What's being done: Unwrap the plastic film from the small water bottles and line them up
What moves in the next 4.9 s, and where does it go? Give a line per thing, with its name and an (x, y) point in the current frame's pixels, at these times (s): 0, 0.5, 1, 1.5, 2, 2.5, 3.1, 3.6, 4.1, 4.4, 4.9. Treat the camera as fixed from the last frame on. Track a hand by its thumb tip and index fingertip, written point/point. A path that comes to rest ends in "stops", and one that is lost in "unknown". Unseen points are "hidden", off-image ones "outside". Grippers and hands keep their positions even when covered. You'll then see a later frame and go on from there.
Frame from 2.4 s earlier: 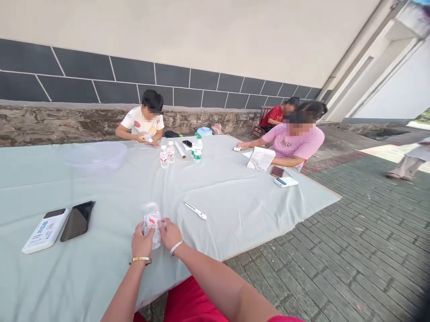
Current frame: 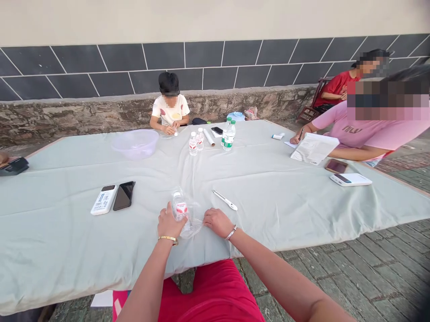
small water bottle with red label: (180, 209) (168, 212) (169, 214) (157, 223) (163, 219) (180, 213) (183, 217) (197, 198) (203, 191) (206, 186) (206, 186)
clear plastic film: (189, 217) (174, 217) (179, 213) (187, 217) (183, 211) (196, 211) (168, 218) (165, 219) (166, 209) (166, 222) (163, 232)
left hand: (184, 216)/(166, 203) (173, 216)/(174, 211) (179, 222)/(172, 210) (151, 221)/(148, 211) (164, 219)/(155, 212) (173, 215)/(165, 209) (164, 215)/(164, 217) (153, 226)/(145, 216) (151, 231)/(150, 221) (160, 232)/(161, 232) (146, 215)/(140, 217)
right hand: (205, 224)/(205, 227) (170, 215)/(168, 208) (186, 221)/(191, 209) (216, 211)/(213, 204) (192, 208)/(187, 201) (177, 213)/(178, 211) (184, 229)/(181, 214) (193, 212)/(196, 195) unknown

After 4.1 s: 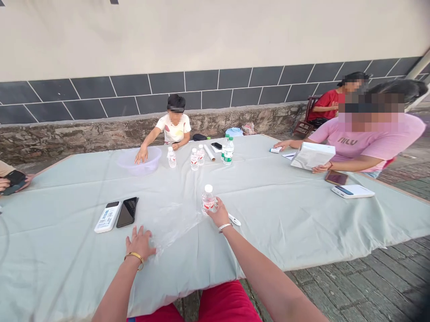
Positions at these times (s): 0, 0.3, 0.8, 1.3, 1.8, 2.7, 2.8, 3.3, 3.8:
small water bottle with red label: (205, 205) (208, 201) (208, 201) (208, 201) (208, 201) (204, 171) (205, 167) (201, 158) (201, 158)
clear plastic film: (168, 225) (169, 239) (165, 249) (174, 241) (179, 247) (159, 232) (158, 230) (169, 220) (171, 233)
left hand: (152, 249)/(152, 238) (163, 249)/(163, 249) (150, 231)/(143, 233) (166, 234)/(163, 232) (180, 241)/(177, 240) (162, 228)/(158, 231) (162, 226)/(159, 229) (169, 219)/(166, 221) (169, 227)/(167, 228)

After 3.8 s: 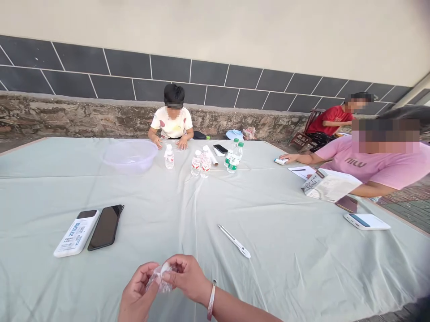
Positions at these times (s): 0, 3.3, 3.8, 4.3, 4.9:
white utility knife: (234, 241) (234, 241) (225, 233) (212, 227) (228, 292)
small water bottle with red label: hidden (186, 235) (176, 251) (192, 247) (191, 248)
clear plastic film: hidden (186, 237) (174, 252) (192, 249) (191, 250)
left hand: (161, 271)/(156, 265) (146, 291)/(144, 268) (178, 261)/(169, 253) (196, 265)/(190, 247) (182, 260)/(181, 246)
right hand: (162, 274)/(163, 273) (183, 235)/(183, 235) (227, 243)/(228, 232) (214, 231)/(210, 223) (235, 298)/(223, 284)

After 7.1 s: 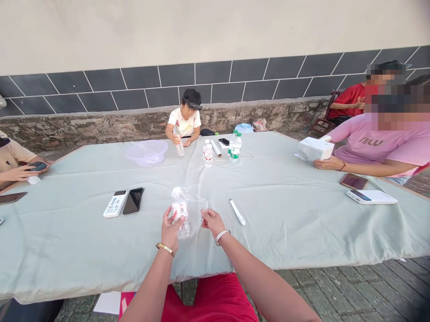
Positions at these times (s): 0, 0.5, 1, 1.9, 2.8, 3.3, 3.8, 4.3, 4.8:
small water bottle with red label: (180, 213) (185, 225) (185, 222) (178, 225) (188, 226) (207, 193) stops
clear plastic film: (189, 213) (197, 227) (195, 230) (182, 229) (166, 233) (166, 223) (168, 229) (167, 240) (180, 256)
left hand: (182, 214)/(172, 208) (184, 225)/(179, 215) (189, 228)/(184, 215) (171, 224)/(169, 221) (150, 229)/(148, 233) (154, 239)/(149, 237) (157, 245)/(160, 245) (161, 234)/(154, 233) (178, 244)/(169, 256)
right hand: (200, 208)/(205, 218) (214, 227)/(215, 229) (195, 220)/(190, 217) (171, 220)/(178, 222) (188, 237)/(190, 219) (204, 195)/(213, 187) (177, 247)/(172, 214) (181, 258)/(180, 258) (183, 257)/(182, 250)

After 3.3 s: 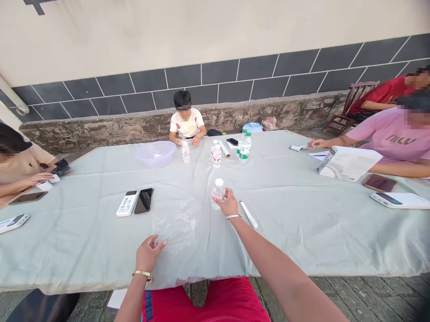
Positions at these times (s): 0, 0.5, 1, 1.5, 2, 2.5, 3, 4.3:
small water bottle with red label: (218, 194) (217, 195) (217, 195) (217, 195) (217, 195) (217, 195) (217, 195) (212, 160)
clear plastic film: (176, 224) (178, 229) (178, 240) (192, 257) (193, 240) (195, 239) (192, 237) hidden
left hand: (164, 239)/(159, 236) (168, 245)/(171, 245) (173, 234)/(166, 233) (190, 245)/(181, 256) (193, 246)/(196, 244) (190, 246)/(194, 241) (190, 232)/(188, 233) unknown
right hand: (214, 196)/(223, 187) (189, 248)/(183, 214) (193, 259)/(192, 259) (195, 258)/(194, 251) (197, 244)/(192, 241) (198, 237)/(196, 229) (194, 238)/(190, 235) (209, 168)/(217, 166)

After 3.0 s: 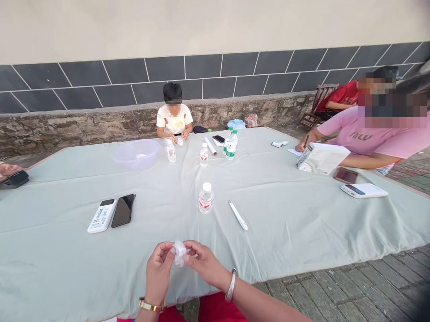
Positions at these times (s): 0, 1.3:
small water bottle with red label: (206, 199) (198, 158)
right hand: (180, 255)/(176, 250) (196, 167)/(203, 165)

